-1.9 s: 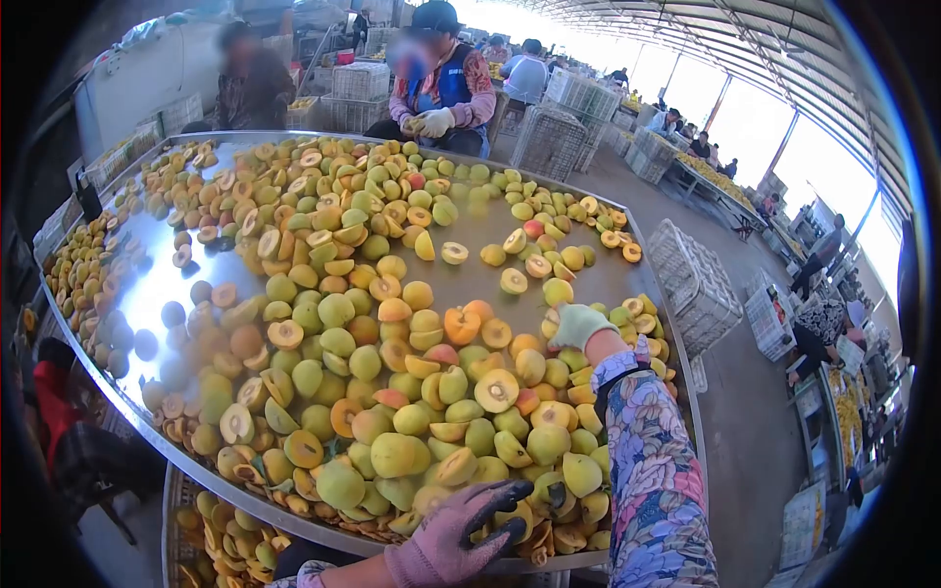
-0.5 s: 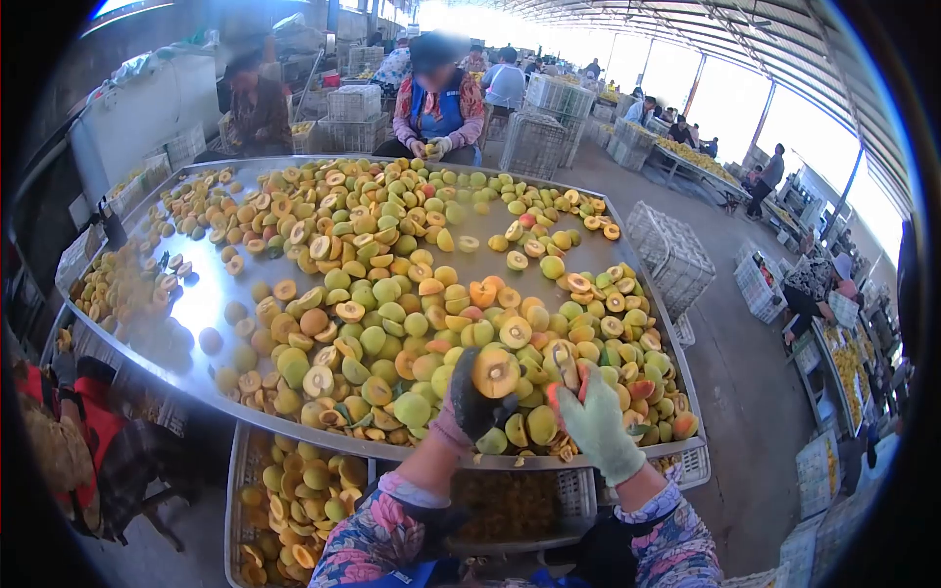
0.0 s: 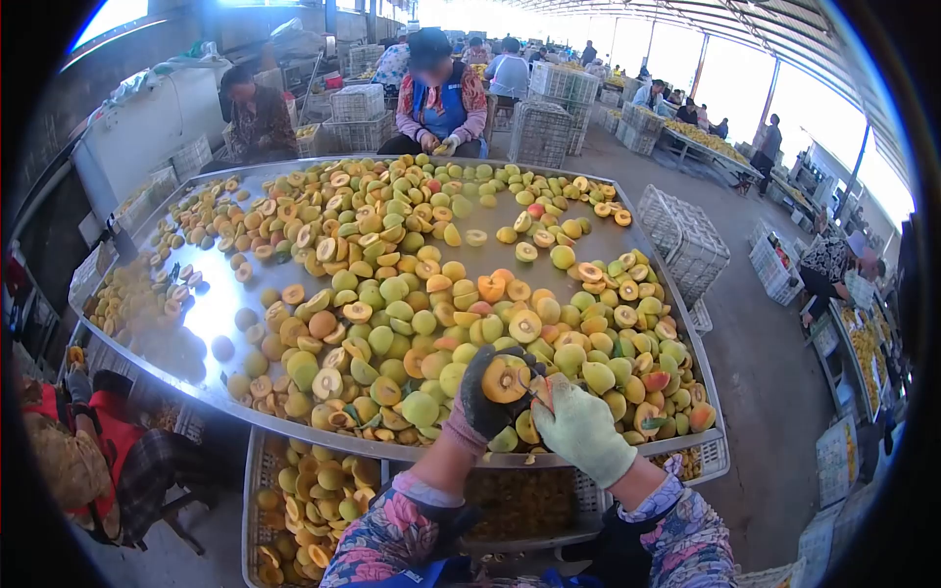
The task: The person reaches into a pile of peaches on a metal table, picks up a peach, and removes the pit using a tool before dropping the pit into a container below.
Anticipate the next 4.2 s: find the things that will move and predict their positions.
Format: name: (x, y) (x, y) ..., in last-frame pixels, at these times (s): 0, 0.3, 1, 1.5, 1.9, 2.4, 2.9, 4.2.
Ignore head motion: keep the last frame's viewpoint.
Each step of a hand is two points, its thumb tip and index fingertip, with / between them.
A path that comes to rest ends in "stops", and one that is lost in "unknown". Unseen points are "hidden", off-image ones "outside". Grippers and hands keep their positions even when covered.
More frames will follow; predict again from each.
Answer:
metal pitting tool: (535, 390) (526, 390) (517, 401) (514, 404) (514, 407) (510, 408) (512, 417) (555, 404)
yellow peach half: (504, 379) (506, 380) (501, 390) (502, 388) (503, 388) (502, 385) (508, 394) (511, 398)
left hand: (523, 385)/(525, 359) (535, 388)/(521, 359) (520, 403)/(519, 368) (521, 404)/(524, 374) (519, 398)/(521, 375) (511, 379)/(510, 363) (520, 397)/(521, 374) (526, 403)/(522, 378)
right hand: (537, 406)/(552, 390) (530, 401)/(545, 386) (519, 419)/(530, 408) (516, 421)/(525, 404) (509, 429)/(516, 417) (502, 426)/(506, 423) (503, 436)/(509, 433) (572, 412)/(577, 400)

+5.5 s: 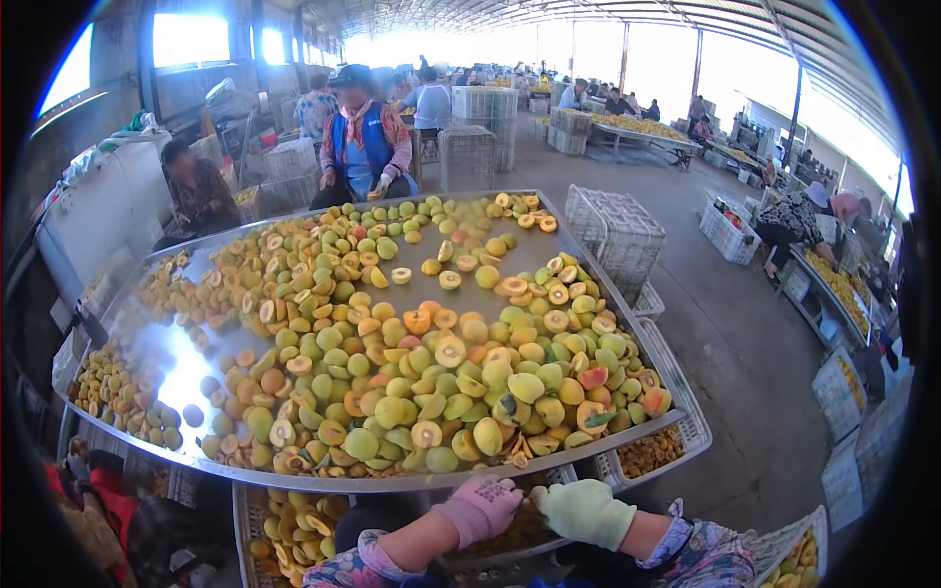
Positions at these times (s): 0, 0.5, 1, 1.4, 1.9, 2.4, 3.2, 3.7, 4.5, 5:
metal pitting tool: (532, 498) (558, 470) (523, 269) (503, 274) (470, 406) (480, 432) (461, 440) stops
orange peach half: (515, 285) (515, 285) (515, 285) (499, 284) (472, 419) (455, 422) (454, 428) (449, 423) stops
left hand: (510, 509)/(518, 492) (516, 495)/(523, 461) (501, 465)/(508, 429) (504, 466)/(512, 434) (481, 431)/(481, 402) (454, 418)/(461, 397) (460, 419)/(465, 410) (447, 407)/(458, 405) (452, 419)/(452, 413) (440, 398)/(460, 406)
right hand: (548, 506)/(549, 498) (562, 476)/(575, 466) (520, 285)/(533, 269) (499, 295)/(510, 272) (469, 430)/(473, 389) (483, 445)/(494, 430) (461, 464)/(472, 456) (455, 458)/(463, 454) (457, 457)/(469, 444) (459, 459)/(470, 454)

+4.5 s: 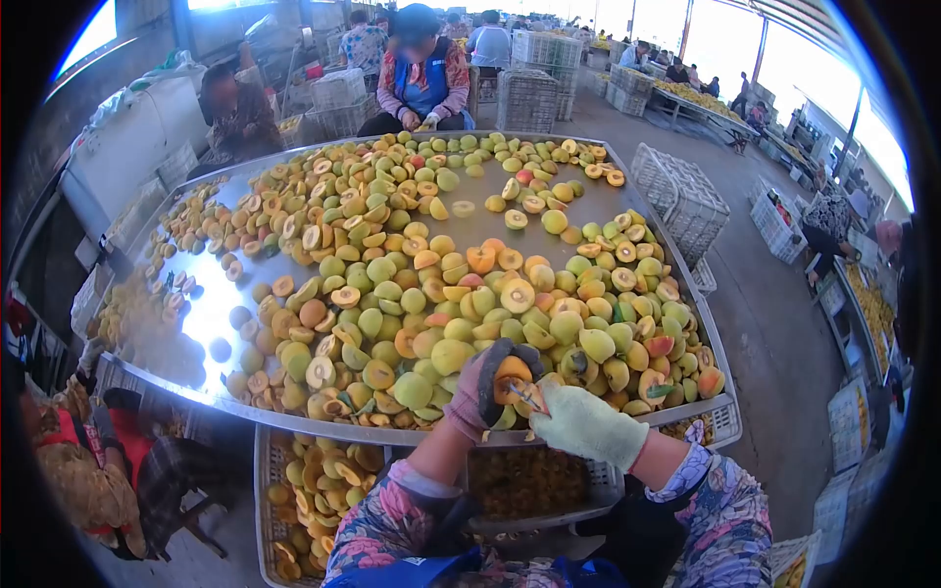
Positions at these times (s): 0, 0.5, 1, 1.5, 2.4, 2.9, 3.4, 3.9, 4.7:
metal pitting tool: (528, 395) (530, 400) (523, 404) (522, 410) (591, 466) (626, 322) hidden hidden (546, 251)
orange peach half: (510, 378) (522, 376) (521, 378) (526, 382) (420, 423) hidden hidden hidden hidden
large yellow-orange peach half: hidden hidden hidden hidden hidden hidden (556, 279) (548, 264) (543, 367)
left hand: (523, 373)/(525, 366) (521, 349)/(536, 360) (512, 347)/(536, 360) (521, 352)/(543, 366) (420, 402)/(430, 402) (560, 383)/(558, 364) (565, 393)/(571, 363) (535, 352)/(538, 338) (537, 351)/(545, 352)
right hand: (531, 417)/(543, 403) (532, 420)/(542, 415) (513, 427)/(515, 432) (515, 430)/(510, 439) (596, 482)/(607, 468) (622, 343)/(636, 340) (525, 267)/(552, 279) (548, 249)/(549, 264) (556, 274)/(552, 248)

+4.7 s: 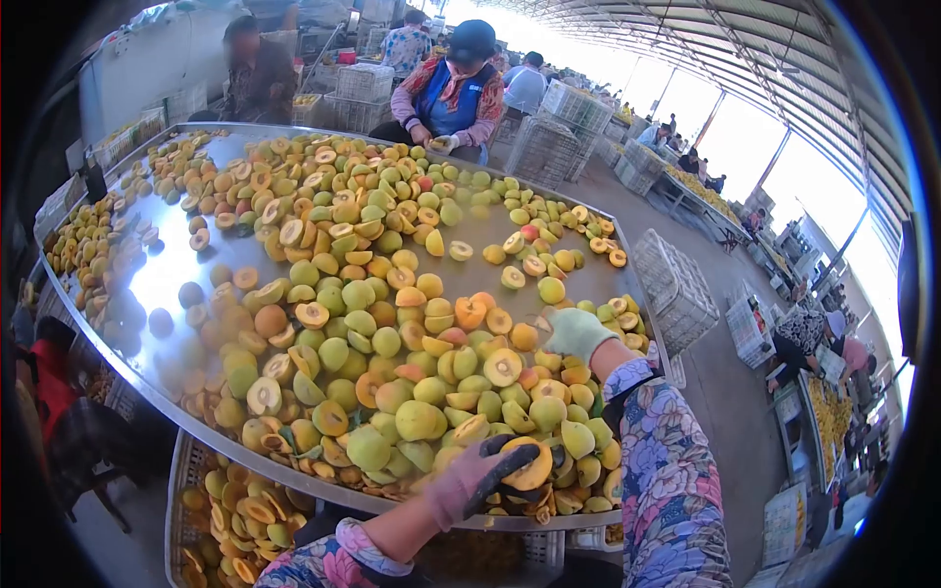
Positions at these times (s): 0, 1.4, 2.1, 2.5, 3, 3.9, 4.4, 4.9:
metal pitting tool: (544, 325) (566, 472) (523, 480) (520, 481) (566, 526) (564, 489) (581, 484) (575, 492)
large yellow-orange peach half: (526, 462) (516, 445) (514, 460) (506, 460) (535, 466) (524, 491) (545, 481) (497, 436)
left hand: (527, 446)/(530, 443) (546, 481)/(529, 428) (531, 458)/(530, 440) (513, 433)/(525, 439) (536, 437)/(562, 442) (532, 471)/(546, 469) (544, 465)/(552, 458) (474, 406)/(523, 428)
right hand: (549, 352)/(550, 323) (562, 486)/(560, 466) (522, 497)/(537, 484) (507, 504)/(509, 500) (551, 537)/(555, 526) (544, 500)/(542, 492) (562, 485)/(554, 484) (556, 500)/(556, 495)

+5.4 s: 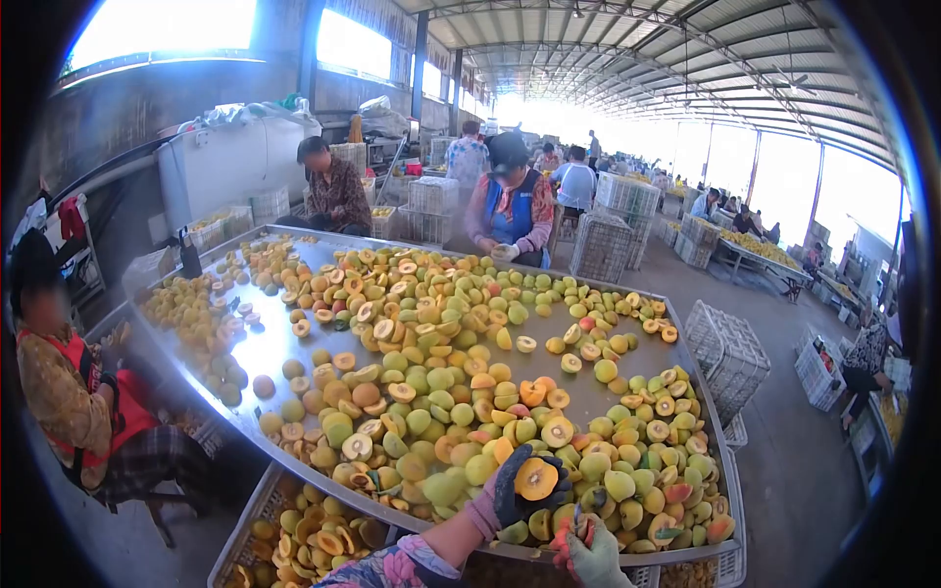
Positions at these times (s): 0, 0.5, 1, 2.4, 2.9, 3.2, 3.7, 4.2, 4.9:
metal pitting tool: (579, 523) (585, 531) (579, 523) (561, 526) (555, 532) (562, 527) (555, 530) (553, 522) (546, 526)
large yellow-orange peach half: (535, 478) (528, 487) (549, 494) (550, 509) stops
left hand: (526, 455)/(557, 459) (508, 455)/(541, 465) (536, 455)/(571, 476) (563, 501)/(565, 482) (561, 475)/(565, 493) (566, 481)/(568, 486) (555, 486)/(562, 484) (557, 508)/(563, 494) (554, 495)/(561, 504)
right hand: (567, 526)/(567, 523) (568, 537)/(570, 532) (565, 524)/(571, 520) (546, 539)/(549, 536) (537, 544)/(540, 538) (543, 544)/(544, 545) (533, 549)/(543, 547) (537, 550)/(541, 547) (534, 540)/(547, 530)

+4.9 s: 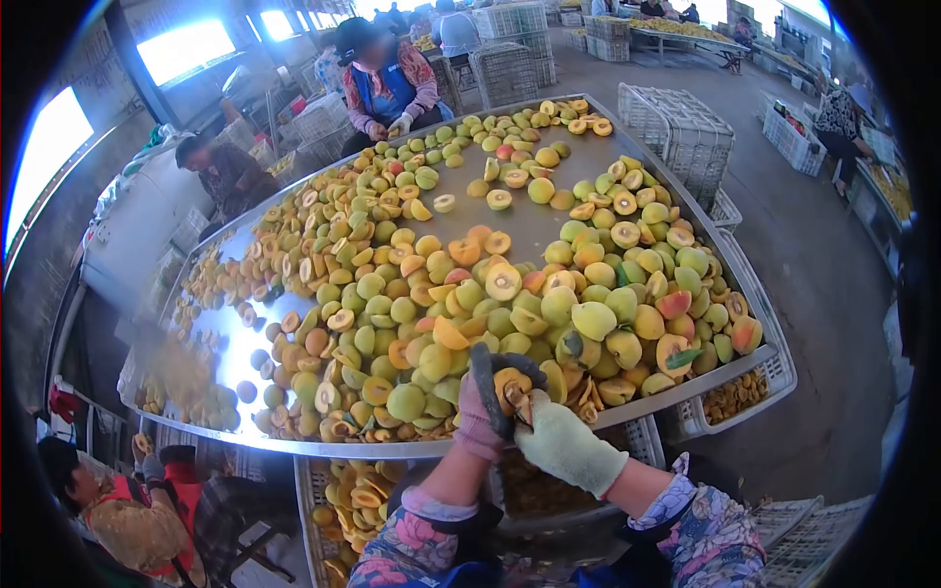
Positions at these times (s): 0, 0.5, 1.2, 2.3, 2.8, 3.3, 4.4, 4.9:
metal pitting tool: (520, 404) (524, 397) (526, 398) (511, 407) (509, 446) (533, 471) (529, 253) (473, 220)
large yellow-orange peach half: (510, 388) (515, 383) (514, 386) (505, 386) (492, 378) hidden hidden hidden
left hand: (511, 366)/(527, 372) (530, 373)/(523, 354) (531, 381)/(526, 362) (477, 346)/(518, 361) (465, 331)/(505, 344) (428, 376)/(453, 375) (509, 379)/(498, 347) (494, 387)/(482, 348)
right hand: (514, 426)/(523, 409) (520, 419)/(526, 405) (527, 414)/(536, 408) (511, 428)/(507, 440) (503, 463)/(518, 453) (534, 494)/(549, 477) (532, 275)/(551, 252) (480, 224)/(480, 214)

